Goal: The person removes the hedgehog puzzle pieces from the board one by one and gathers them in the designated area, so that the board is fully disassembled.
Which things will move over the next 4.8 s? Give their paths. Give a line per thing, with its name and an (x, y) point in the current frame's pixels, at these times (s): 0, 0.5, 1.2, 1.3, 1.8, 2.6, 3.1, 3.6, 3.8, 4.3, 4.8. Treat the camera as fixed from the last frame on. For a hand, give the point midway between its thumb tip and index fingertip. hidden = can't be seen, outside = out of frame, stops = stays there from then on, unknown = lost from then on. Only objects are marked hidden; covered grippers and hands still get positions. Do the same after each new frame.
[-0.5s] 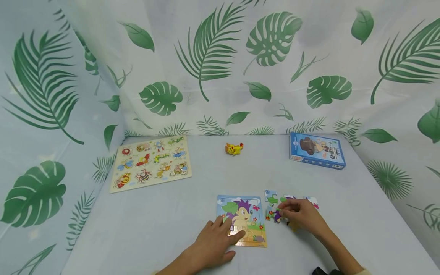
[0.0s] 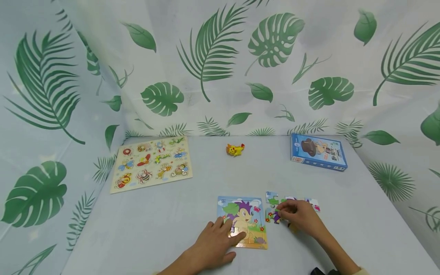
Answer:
green and orange corner puzzle piece with stone: (257, 240) (257, 240) (257, 240) (257, 240) (257, 240) (257, 240) (256, 239) (256, 238) (256, 235) (257, 235) (298, 237)
right hand: (285, 211) (285, 211) (284, 212) (284, 212) (284, 210) (265, 232) (265, 234) (266, 232) (267, 231) (270, 232) (310, 233)

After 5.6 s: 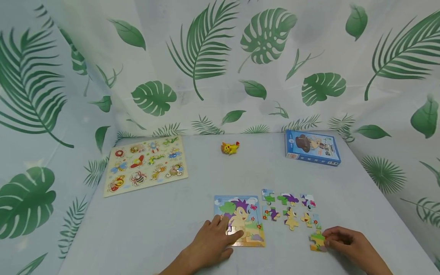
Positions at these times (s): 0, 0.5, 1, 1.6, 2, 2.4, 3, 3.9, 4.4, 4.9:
puzzle piece with hedgehog feet: (239, 237) (239, 237) (239, 237) (239, 237) (239, 237) (239, 237) (240, 236) (238, 234) (237, 234) (250, 230)
right hand: (329, 237) (328, 236) (327, 237) (328, 236) (319, 227) (271, 225) (250, 231) (250, 228) (251, 227) (264, 223)

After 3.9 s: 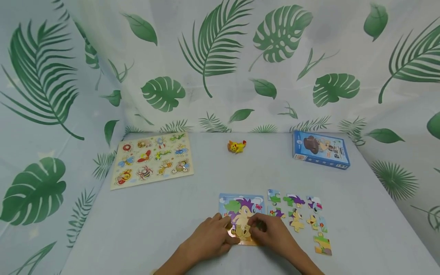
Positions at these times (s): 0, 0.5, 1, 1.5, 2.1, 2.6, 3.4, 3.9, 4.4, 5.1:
puzzle piece with hedgehog feet: (243, 234) (242, 234) (256, 231) (283, 232) (299, 240) stops
right hand: (255, 228) (256, 227) (269, 224) (296, 226) (311, 234) (312, 235) (311, 235) (311, 235) (312, 229) (249, 224)

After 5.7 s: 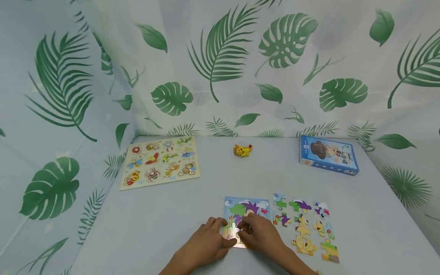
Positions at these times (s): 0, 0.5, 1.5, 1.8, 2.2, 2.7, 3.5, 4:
corner puzzle piece with red mushroom: (231, 234) (233, 233) (241, 230) (262, 224) (282, 237) stops
right hand: (246, 231) (247, 230) (254, 226) (276, 222) (294, 231) (294, 236) stops

